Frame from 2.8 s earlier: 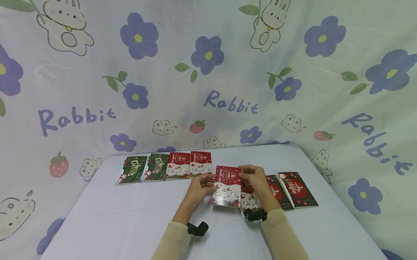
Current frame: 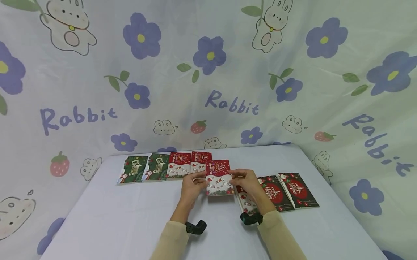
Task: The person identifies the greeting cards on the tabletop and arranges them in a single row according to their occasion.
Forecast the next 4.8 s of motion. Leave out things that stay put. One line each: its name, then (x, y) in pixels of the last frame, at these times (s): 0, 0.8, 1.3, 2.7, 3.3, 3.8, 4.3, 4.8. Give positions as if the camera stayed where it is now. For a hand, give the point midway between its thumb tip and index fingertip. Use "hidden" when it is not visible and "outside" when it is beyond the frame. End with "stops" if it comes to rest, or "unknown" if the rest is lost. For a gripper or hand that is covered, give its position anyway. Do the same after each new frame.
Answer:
red and white Christmas card: (220, 178) (223, 168) (225, 161) stops
left hand: (201, 178) (206, 170) (208, 163) stops
right hand: (222, 178) (227, 169) (227, 161) stops

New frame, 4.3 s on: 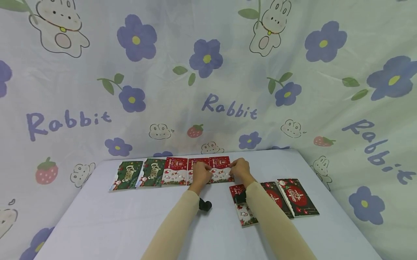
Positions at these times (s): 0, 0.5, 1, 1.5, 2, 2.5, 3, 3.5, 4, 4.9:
left hand: (205, 172) (205, 170) (208, 168) (215, 176) (224, 185) (227, 192) (228, 194) (227, 194) (228, 195) (225, 193)
right hand: (223, 171) (224, 169) (225, 166) (232, 169) (243, 177) (248, 184) (246, 186) (245, 188) (245, 188) (245, 184)

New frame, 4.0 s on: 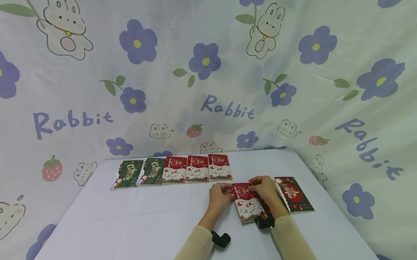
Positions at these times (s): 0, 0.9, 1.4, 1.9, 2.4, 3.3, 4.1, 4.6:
red and white Christmas card: (248, 201) (245, 199) (244, 197) (247, 194) (249, 192) (240, 186) (234, 181) (234, 182)
left hand: (226, 193) (223, 190) (223, 187) (229, 191) (232, 193) (224, 188) (218, 185) (218, 184)
right hand: (243, 185) (242, 182) (243, 179) (248, 177) (251, 176) (245, 177) (238, 181) (238, 181)

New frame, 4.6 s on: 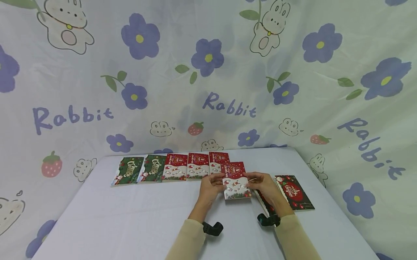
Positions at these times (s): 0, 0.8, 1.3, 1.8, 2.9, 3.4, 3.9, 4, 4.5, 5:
red and white Christmas card: (236, 180) (239, 168) (242, 159) (243, 161) stops
left hand: (219, 182) (222, 172) (225, 163) (227, 165) stops
right hand: (239, 180) (243, 169) (245, 162) (245, 163) (244, 167) (244, 167) (244, 168) (244, 168) (244, 168) (245, 165)

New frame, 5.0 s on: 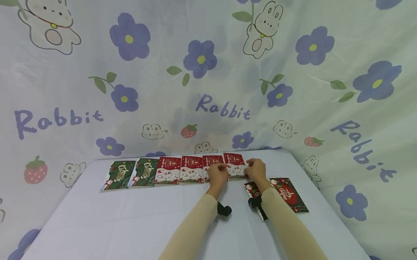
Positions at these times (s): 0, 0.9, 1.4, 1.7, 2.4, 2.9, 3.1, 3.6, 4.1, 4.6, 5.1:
left hand: (220, 171) (233, 180) (242, 191) (242, 194) (243, 195) (244, 194) (244, 194) (242, 194) (240, 193) (238, 191) (243, 192)
right hand: (240, 167) (251, 167) (258, 178) (259, 178) (258, 183) (257, 185) (257, 184) (255, 185) (254, 183) (255, 181) (259, 179)

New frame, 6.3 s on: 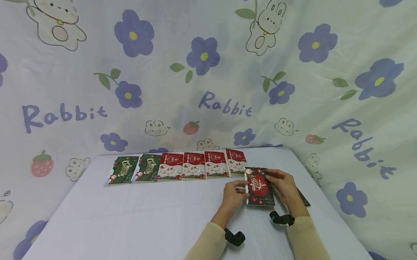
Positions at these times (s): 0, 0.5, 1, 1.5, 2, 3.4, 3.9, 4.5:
dark green card with red bauble: (259, 186) (254, 181) (251, 180) (252, 179) (257, 166) (258, 162) stops
left hand: (243, 191) (237, 187) (235, 186) (236, 184) (240, 172) (245, 170) stops
right hand: (261, 174) (256, 180) (256, 183) (256, 182) (260, 170) (262, 163) stops

